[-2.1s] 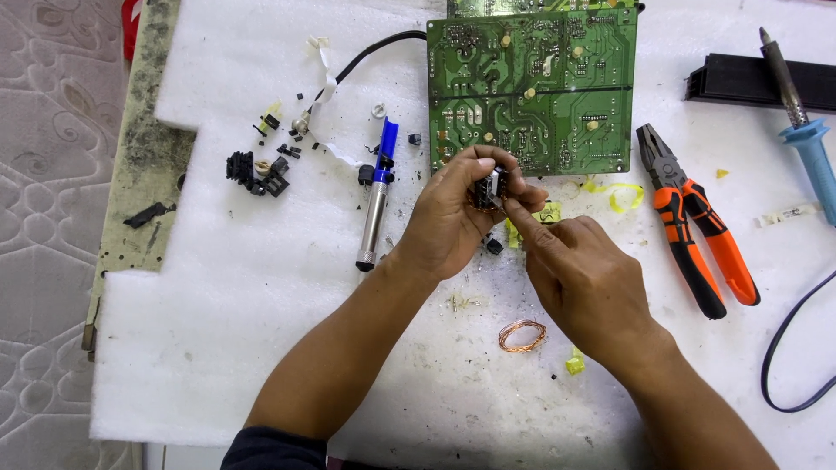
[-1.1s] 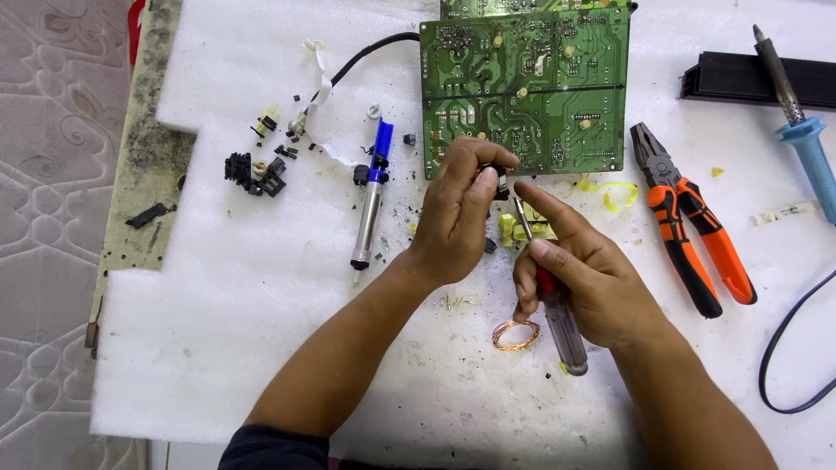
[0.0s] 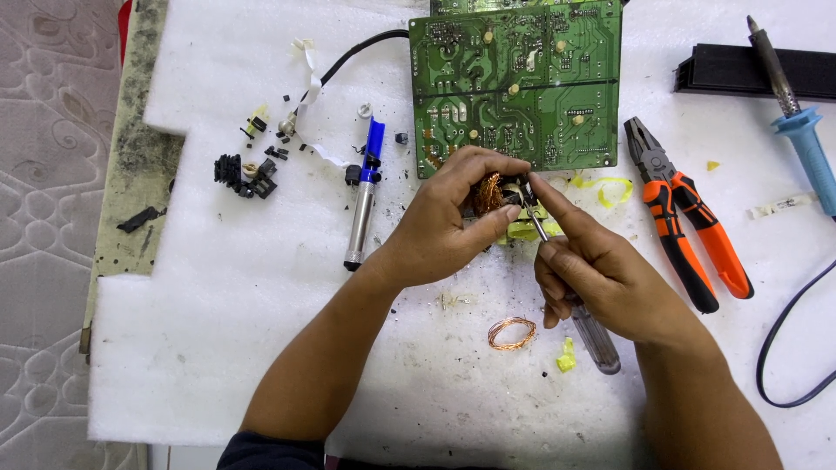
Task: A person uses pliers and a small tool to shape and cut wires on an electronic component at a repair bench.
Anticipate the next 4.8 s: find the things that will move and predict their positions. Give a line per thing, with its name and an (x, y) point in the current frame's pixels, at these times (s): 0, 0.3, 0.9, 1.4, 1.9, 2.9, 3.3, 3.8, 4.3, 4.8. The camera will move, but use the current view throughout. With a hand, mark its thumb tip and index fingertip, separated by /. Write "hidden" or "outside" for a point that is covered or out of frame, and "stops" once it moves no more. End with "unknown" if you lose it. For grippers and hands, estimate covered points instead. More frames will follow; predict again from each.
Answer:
screwdriver with clear and red handle: (566, 279) (563, 276) (572, 279) (581, 279) (568, 271) (563, 243) (557, 248) (579, 264) (586, 277) (554, 277)
small black transformer bobbin: (509, 192) (510, 193) (516, 201) (514, 203) (516, 194) (530, 189) (522, 187) (522, 197) (519, 189) (505, 183)
left hand: (513, 208)/(525, 168) (518, 210)/(526, 168) (523, 216)/(531, 173) (510, 220)/(530, 180) (522, 215)/(527, 169) (516, 180)/(522, 188) (516, 183)/(521, 180) (530, 197)/(530, 182) (514, 194)/(528, 163) (499, 187)/(505, 147)
right hand: (547, 253)/(532, 176) (544, 248)/(531, 176) (550, 237)/(533, 180) (557, 240)/(529, 187) (546, 233)/(531, 175) (553, 235)/(561, 177) (546, 235)/(548, 182) (560, 241)/(547, 183) (555, 241)/(531, 186) (525, 235)/(510, 189)

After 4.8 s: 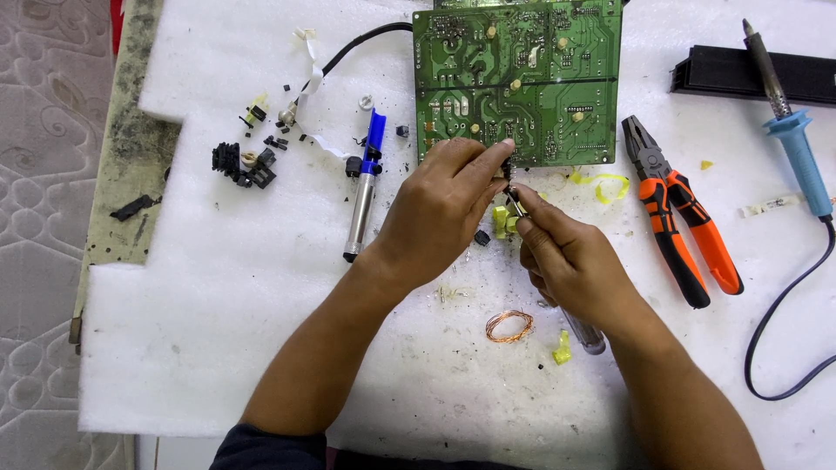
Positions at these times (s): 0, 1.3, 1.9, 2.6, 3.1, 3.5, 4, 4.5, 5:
screwdriver with clear and red handle: (553, 270) (550, 263) (565, 275) (563, 280) (562, 285) (563, 282) (556, 272) (563, 283) (566, 287)
small black transformer bobbin: (507, 176) (506, 185) (508, 189) (496, 202) (512, 192) (515, 195) (508, 189) (505, 200) (494, 210)
thick copper wire winding: hidden (469, 189) (472, 191) (461, 198) (471, 191) (473, 196) (471, 194) (470, 203) (458, 211)
left hand: (501, 181)/(508, 140) (515, 201)/(530, 172) (513, 200)/(531, 174) (498, 210)/(525, 188) (509, 202)/(528, 176) (519, 208)/(531, 175) (517, 207)/(529, 172) (507, 216)/(532, 177) (489, 232)/(521, 192)
right hand: (525, 229)/(510, 184) (528, 245)/(521, 187) (541, 238)/(524, 183) (539, 245)/(514, 195) (529, 255)/(526, 173) (528, 252)/(530, 175) (530, 244)/(525, 183) (537, 244)/(521, 191) (539, 253)/(518, 200)

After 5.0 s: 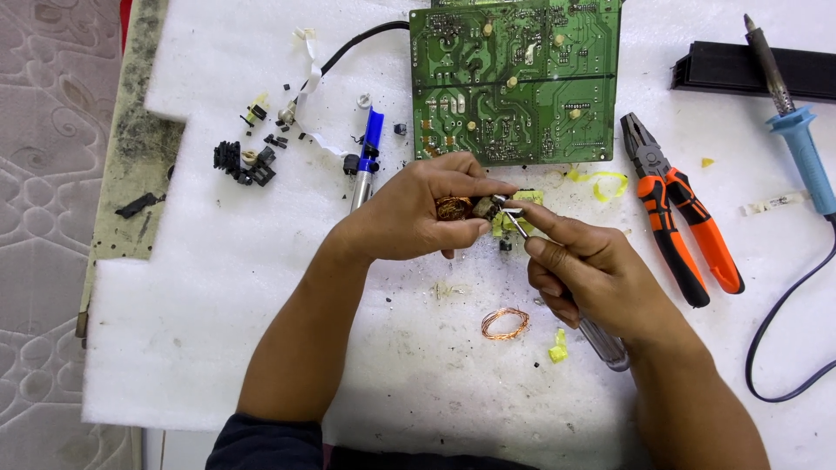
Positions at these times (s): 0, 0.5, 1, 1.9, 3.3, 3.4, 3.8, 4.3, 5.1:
screwdriver with clear and red handle: (560, 285) (559, 284) (554, 293) (525, 289) (506, 257) (508, 254) (536, 259) (519, 272) (515, 263)
small black transformer bobbin: (489, 208) (481, 208) (465, 231) (430, 150) (474, 170) (477, 168) (478, 183) (431, 156) (464, 175)
thick copper wire winding: (452, 209) (446, 210) (434, 225) (396, 156) hidden hidden hidden hidden hidden
left hand: (484, 230)/(515, 189) (477, 229)/(509, 188) (455, 254)/(491, 219) (438, 174)/(437, 134) (465, 168)/(467, 142) (465, 167)/(466, 144) (470, 187)/(479, 156) (438, 173)/(433, 134) (459, 189)/(466, 162)
right hand: (534, 250)/(513, 197) (532, 252)/(508, 203) (526, 266)/(497, 217) (490, 247)/(473, 190) (489, 213)/(477, 155) (491, 207)/(479, 153) (507, 214)/(481, 177) (487, 229)/(461, 191) (493, 216)/(470, 174)

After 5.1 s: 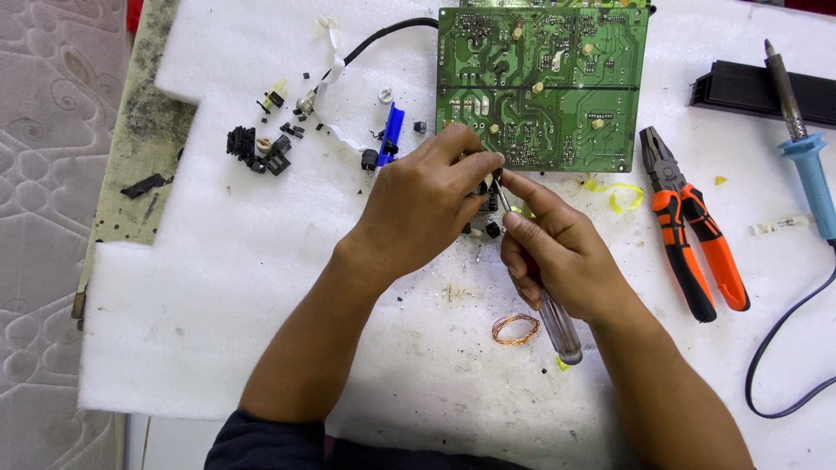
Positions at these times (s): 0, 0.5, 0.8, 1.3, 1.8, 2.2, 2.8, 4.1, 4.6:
screwdriver with clear and red handle: (534, 269) (555, 268) (571, 267) (561, 274) (568, 272) (548, 262) (539, 277) (740, 221) (693, 205)
small black transformer bobbin: (489, 178) (507, 182) (501, 189) (496, 199) (492, 208) (494, 174) (464, 216) hidden (436, 216)
thick copper wire winding: hidden hidden hidden hidden hidden (422, 171) (438, 143) (665, 177) hidden
left hand: (481, 191)/(493, 165) (503, 183)/(515, 163) (499, 196)/(513, 168) (495, 181)/(510, 176) (483, 220)/(498, 195) (454, 173)/(454, 134) (434, 138)/(449, 91) (519, 166)/(537, 143) (432, 179)/(451, 150)
right hand: (516, 220)/(494, 176) (531, 211)/(506, 177) (544, 212)/(511, 188) (530, 212)/(500, 181) (532, 225)/(498, 210) (526, 206)/(502, 175) (500, 236)/(473, 202) (687, 168)/(679, 169) unknown

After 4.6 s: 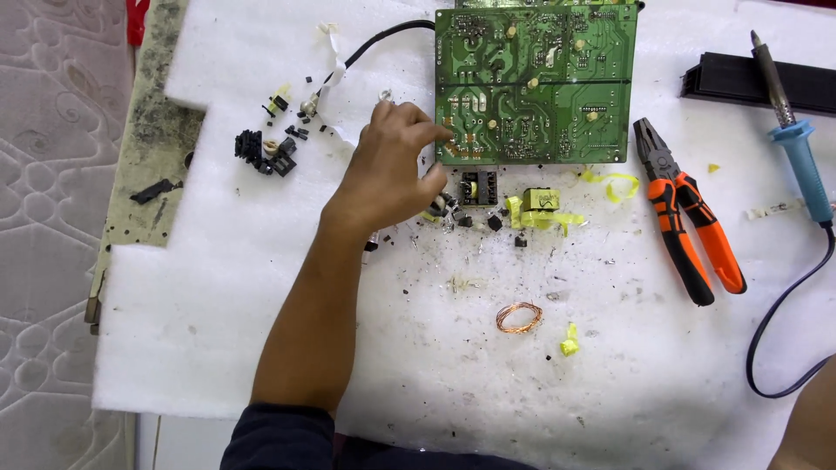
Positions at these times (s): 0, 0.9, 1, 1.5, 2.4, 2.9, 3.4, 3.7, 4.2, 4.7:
screwdriver with clear and red handle: (685, 187) (596, 158) (607, 175) (543, 241) (563, 250) (549, 246) (558, 244) (543, 250) (549, 257) (553, 249)
small black transformer bobbin: (436, 208) (484, 157) (499, 164) (504, 144) (508, 149) (503, 161) (505, 157) (509, 157) (521, 159) (531, 161)
left hand: (432, 172)/(449, 144) (475, 176)/(482, 137) (490, 176)/(500, 142) (492, 137)/(506, 123) (489, 130)/(525, 132) (495, 131)/(516, 170) (499, 128)/(513, 162) (495, 138)/(518, 162) (509, 144)/(528, 152) (512, 152)/(532, 141)

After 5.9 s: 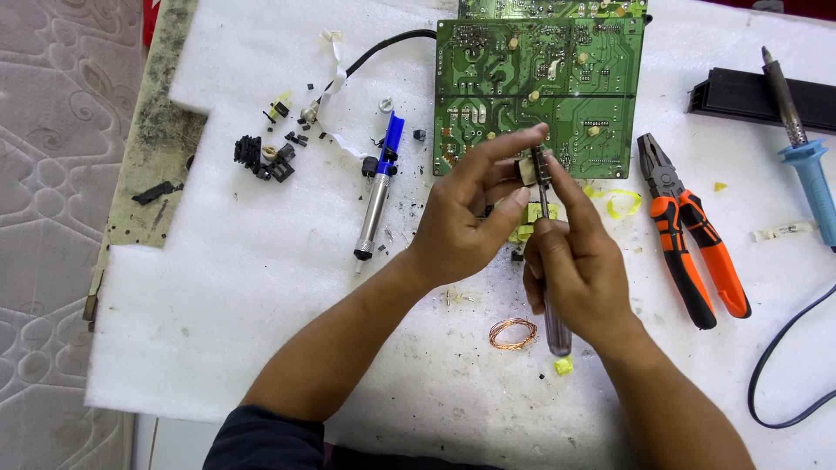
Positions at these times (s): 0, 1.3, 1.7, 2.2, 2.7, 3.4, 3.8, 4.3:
screwdriver with clear and red handle: (550, 261) (523, 278) (559, 304) (525, 274) (554, 298) (533, 268) (525, 281) (560, 298)
small black transformer bobbin: (534, 168) hidden (506, 225) (491, 202) (496, 197) (504, 189) (488, 196) (502, 208)
left hand: (520, 189)/(531, 135) (477, 152)/(511, 198) (498, 172)/(511, 210) (479, 148)/(506, 194) (504, 164)/(511, 206) (491, 156)/(508, 207) (465, 147)/(501, 211) (479, 162)/(507, 194)
right hand: (540, 228)/(551, 161) (507, 255)/(499, 197) (525, 266)/(500, 207) (504, 246)/(500, 186) (522, 253)/(498, 199) (520, 235)/(518, 180) (506, 247)/(501, 196) (531, 254)/(506, 201)

